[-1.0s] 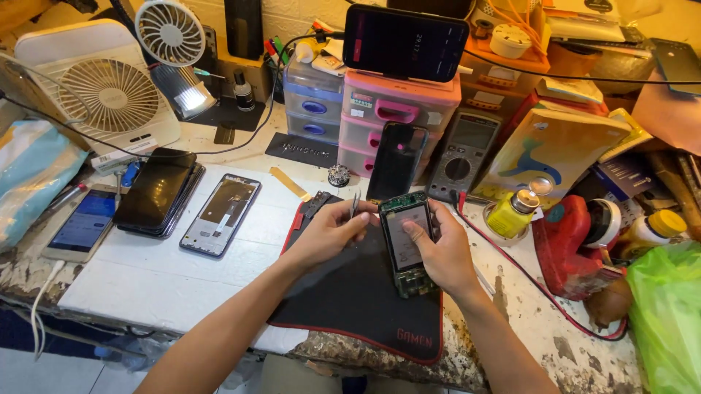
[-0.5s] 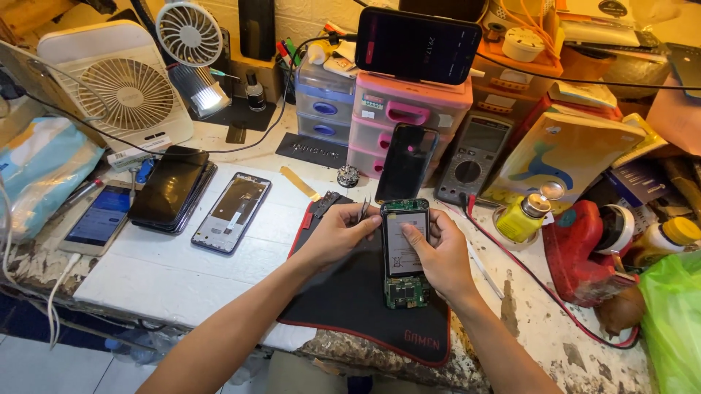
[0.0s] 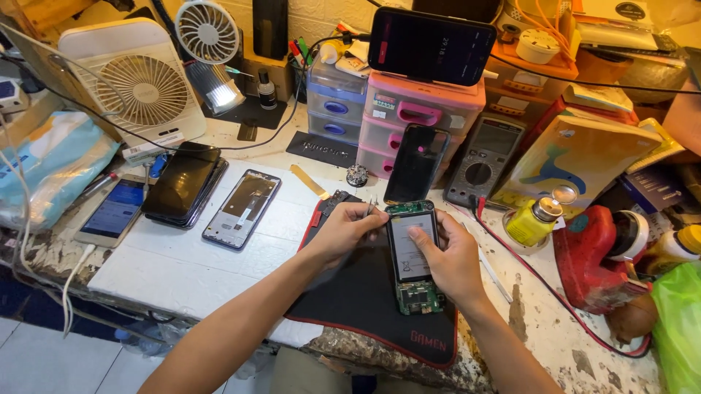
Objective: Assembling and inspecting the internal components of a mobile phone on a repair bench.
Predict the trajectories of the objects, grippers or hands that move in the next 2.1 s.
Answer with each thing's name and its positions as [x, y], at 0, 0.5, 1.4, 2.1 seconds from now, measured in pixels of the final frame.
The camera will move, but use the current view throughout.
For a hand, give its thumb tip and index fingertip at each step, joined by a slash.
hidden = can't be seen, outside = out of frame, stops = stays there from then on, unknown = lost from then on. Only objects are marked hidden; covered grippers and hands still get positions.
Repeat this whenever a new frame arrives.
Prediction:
opened phone with exposed battery and green circuit boards: [415, 256] [426, 261] [433, 269] [432, 270]
metal tweezers: [370, 209] [364, 198] [379, 253] [379, 251]
left hand: [388, 217]/[392, 225] [361, 199]/[375, 202] [387, 252]/[372, 259] [384, 250]/[372, 259]
right hand: [409, 227]/[416, 214] [414, 237]/[425, 217] [406, 258]/[421, 225] [405, 257]/[420, 226]

